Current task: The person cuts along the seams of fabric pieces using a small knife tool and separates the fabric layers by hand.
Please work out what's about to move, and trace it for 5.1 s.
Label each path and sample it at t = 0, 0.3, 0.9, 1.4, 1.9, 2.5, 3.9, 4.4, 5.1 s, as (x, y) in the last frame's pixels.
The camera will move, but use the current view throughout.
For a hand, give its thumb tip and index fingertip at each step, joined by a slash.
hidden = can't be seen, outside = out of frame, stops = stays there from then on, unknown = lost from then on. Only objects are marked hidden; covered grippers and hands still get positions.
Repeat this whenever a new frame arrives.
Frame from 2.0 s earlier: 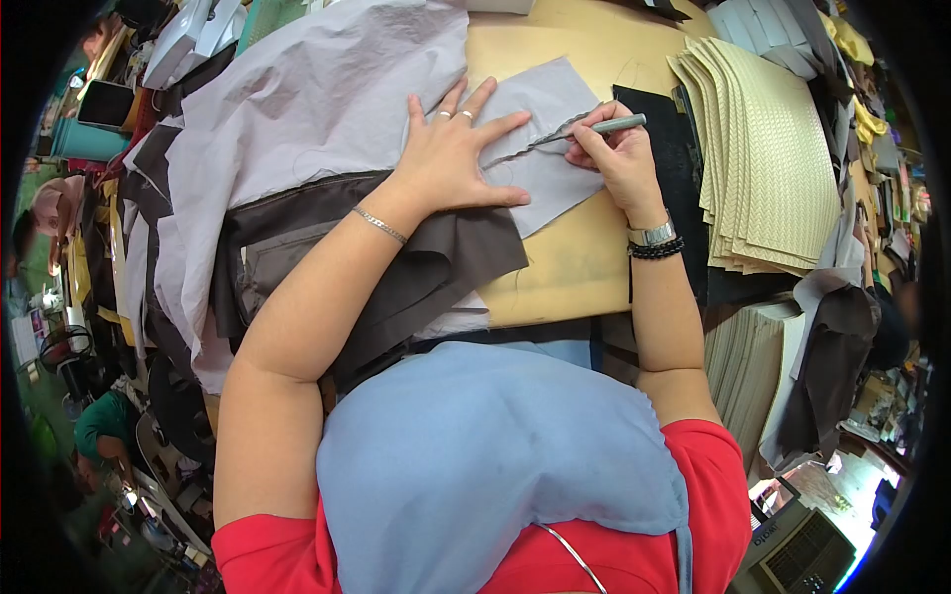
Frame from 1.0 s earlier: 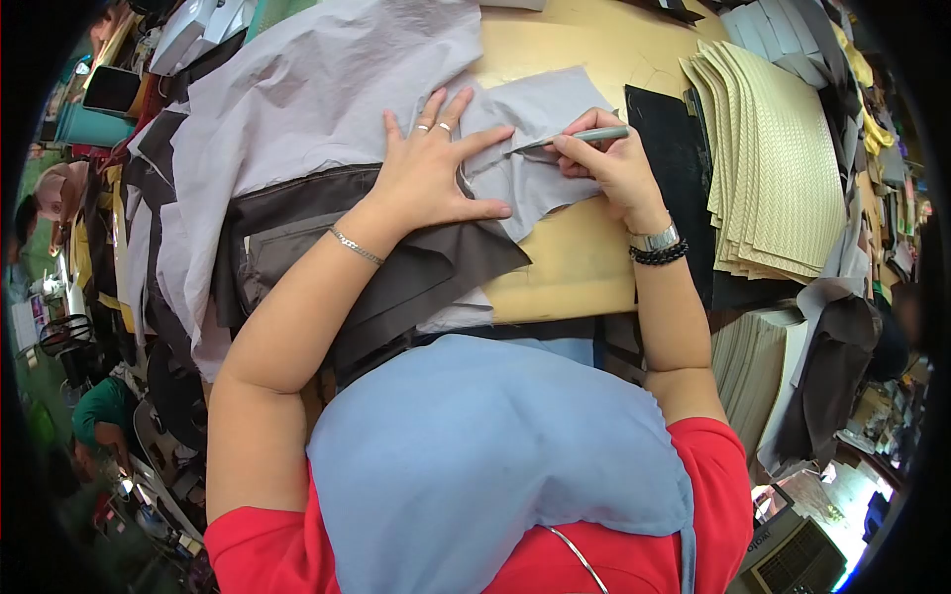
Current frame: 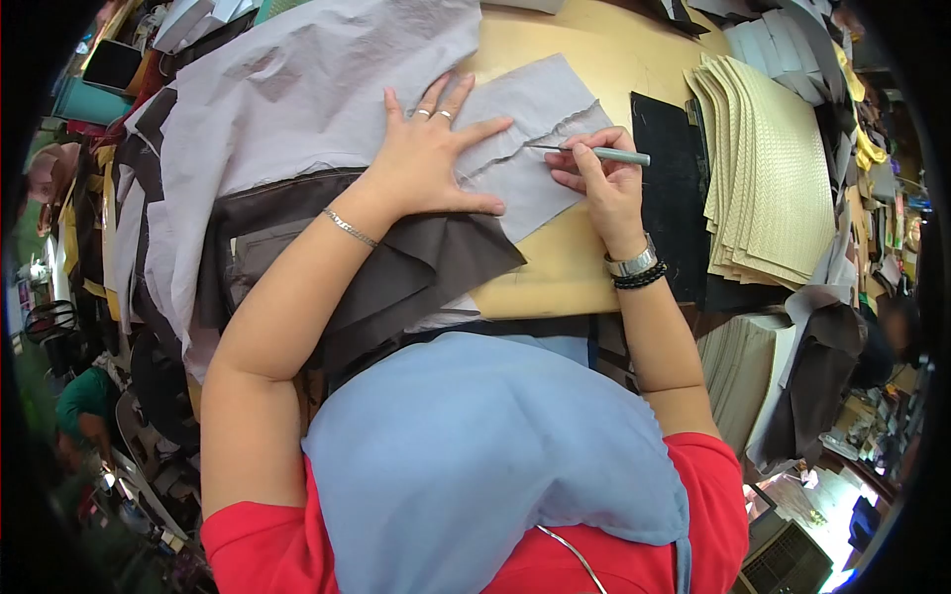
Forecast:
small knife tool with gray-green handle: (600, 151) (593, 148) (576, 152) (561, 144) (570, 145) (528, 210) (511, 133) (495, 135) (497, 130)
sewn lavender and dark brown fabric piece: (357, 160) (352, 162) hidden hidden (349, 164) (342, 160) (326, 165) stops
right hand: (571, 146)/(581, 143) (567, 143)/(577, 140) (549, 151)/(560, 148) (533, 146)/(543, 144) (543, 144)/(552, 142) (498, 209)/(503, 184) (474, 158)/(481, 150) (467, 162)/(472, 154) (467, 158)/(472, 150)

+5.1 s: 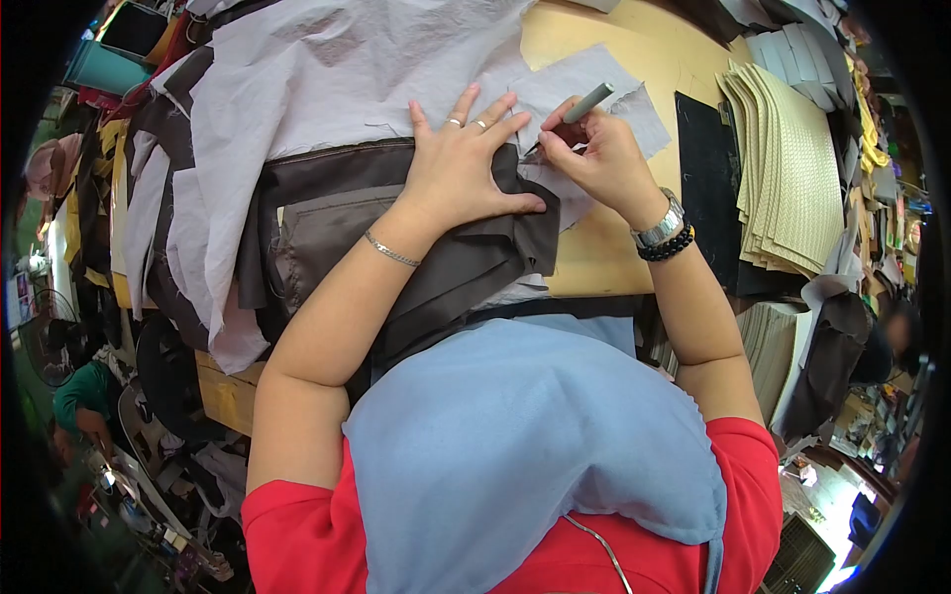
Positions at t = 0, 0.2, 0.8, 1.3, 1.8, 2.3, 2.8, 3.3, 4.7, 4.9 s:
small knife tool with gray-green handle: (574, 114) (573, 114) (611, 156) (597, 187) (582, 194) (606, 179) (582, 228) (621, 242) (621, 179) (622, 180)
sewn lavender and dark brown fabric piece: (390, 136) (389, 136) (396, 136) (404, 137) (409, 139) (422, 148) (416, 145) (415, 154) (405, 153) hidden
right hand: (544, 138)/(548, 131) (543, 137)/(548, 132) (570, 162)/(569, 152) (567, 179)/(559, 168) (559, 180)/(561, 171) (570, 163)/(586, 167) (559, 219)/(577, 211) (588, 234)/(596, 207) (581, 169)/(582, 166) (582, 168)/(583, 166)

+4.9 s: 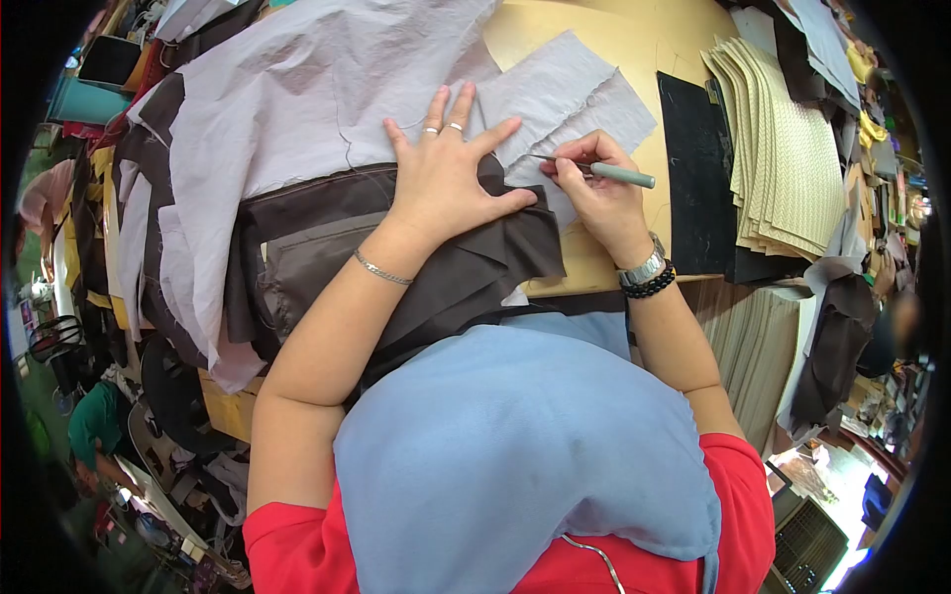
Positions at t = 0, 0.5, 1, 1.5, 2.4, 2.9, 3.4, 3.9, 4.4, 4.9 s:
small knife tool with gray-green handle: (602, 169) (601, 170) (597, 167) (579, 112) (584, 135) (592, 136) (589, 139) (585, 138) (591, 140) (676, 134)
right hand: (557, 160)/(559, 158) (555, 159)/(558, 156) (553, 160)/(556, 157) (540, 136)/(541, 138) (558, 143)/(553, 148) (560, 141)/(557, 141) (553, 146)/(552, 143) (551, 146)/(550, 148) (562, 150)/(557, 155) (655, 137)/(649, 137)

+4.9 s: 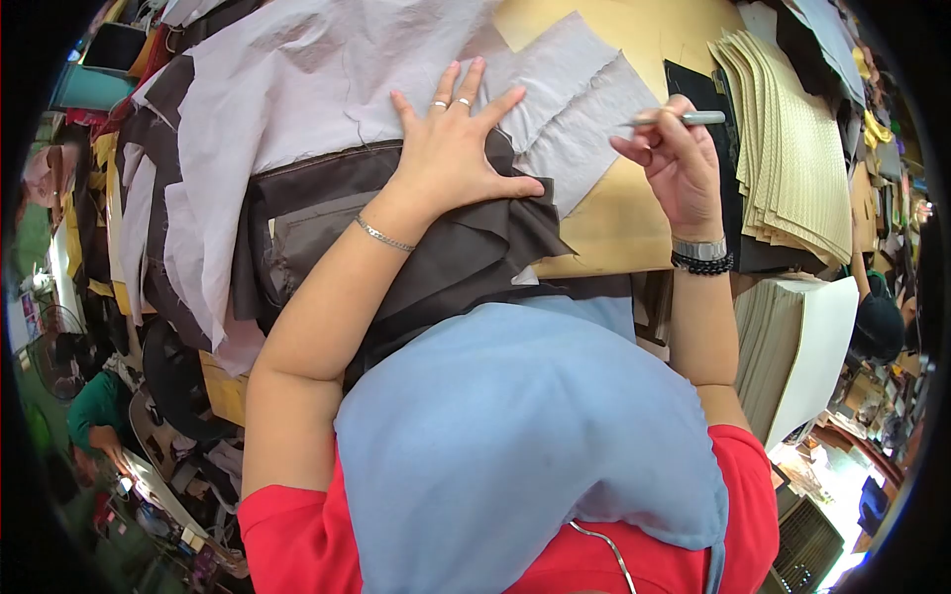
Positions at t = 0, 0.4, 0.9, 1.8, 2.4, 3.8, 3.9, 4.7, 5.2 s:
small knife tool with gray-green handle: (684, 119) (599, 131) (585, 137) (586, 134) (700, 105) (700, 124) stops
right hand: (663, 121)/(657, 121) (559, 137)/(563, 133) (549, 145)/(552, 140) (552, 142)/(556, 137) (658, 119)/(674, 88) (586, 108)/(588, 70) stops

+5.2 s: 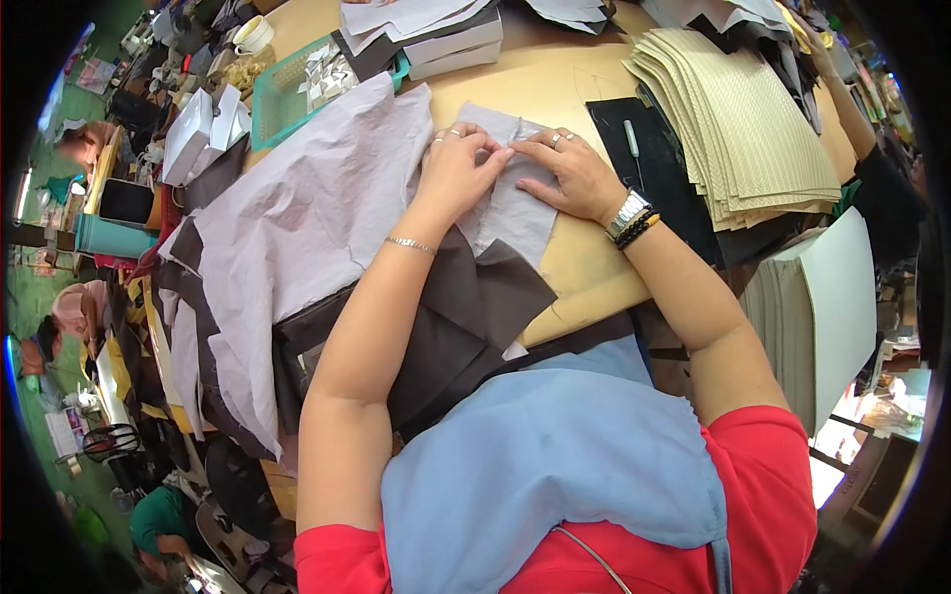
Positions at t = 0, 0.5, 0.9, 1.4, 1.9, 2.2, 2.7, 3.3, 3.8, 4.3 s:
left hand: (502, 157)/(491, 152) (498, 154)/(489, 147) (500, 152)/(489, 147) (498, 152)/(487, 146) (509, 139)/(491, 140) (506, 141)/(489, 139) (504, 139)/(490, 138) (504, 158)/(504, 147) (512, 165)/(509, 145) (513, 186)/(507, 158)
right hand: (523, 183)/(514, 148) (523, 184)/(515, 151) (524, 183)/(511, 148) (522, 182)/(516, 152) (523, 184)/(523, 155) (525, 182)/(524, 153) (521, 182)/(515, 136) (519, 181)/(522, 136) (520, 181)/(524, 135) (523, 168)/(518, 129)

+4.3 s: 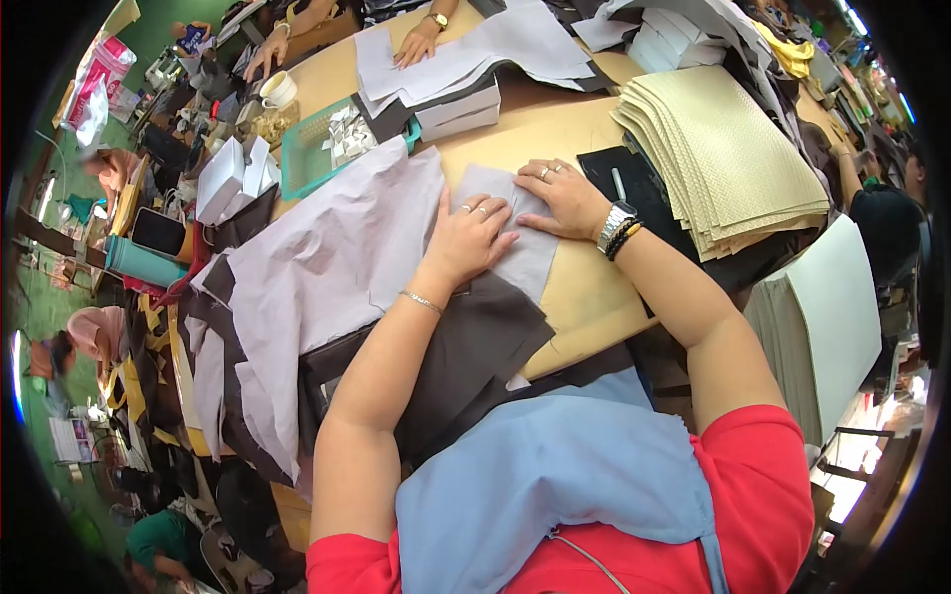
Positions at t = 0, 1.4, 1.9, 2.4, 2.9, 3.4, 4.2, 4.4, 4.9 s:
sewn lavender and dark brown fabric piece: (385, 300) (392, 309) (396, 323) (395, 327) stops
left hand: (513, 236)/(508, 211) (491, 323)/(475, 278) (509, 294)/(503, 270) (513, 335)/(504, 276) (513, 335)/(502, 275) (515, 335)/(505, 279) (516, 334)/(515, 284) (516, 334)/(516, 287) (509, 339)/(504, 300)
right hand: (522, 219)/(517, 184) (532, 239)/(522, 226) (538, 297)/(537, 281) (539, 282)/(537, 271) (532, 281)/(525, 277) (535, 287)/(519, 284) (545, 280)/(526, 275) (559, 264)/(541, 260) (548, 289)/(522, 281)

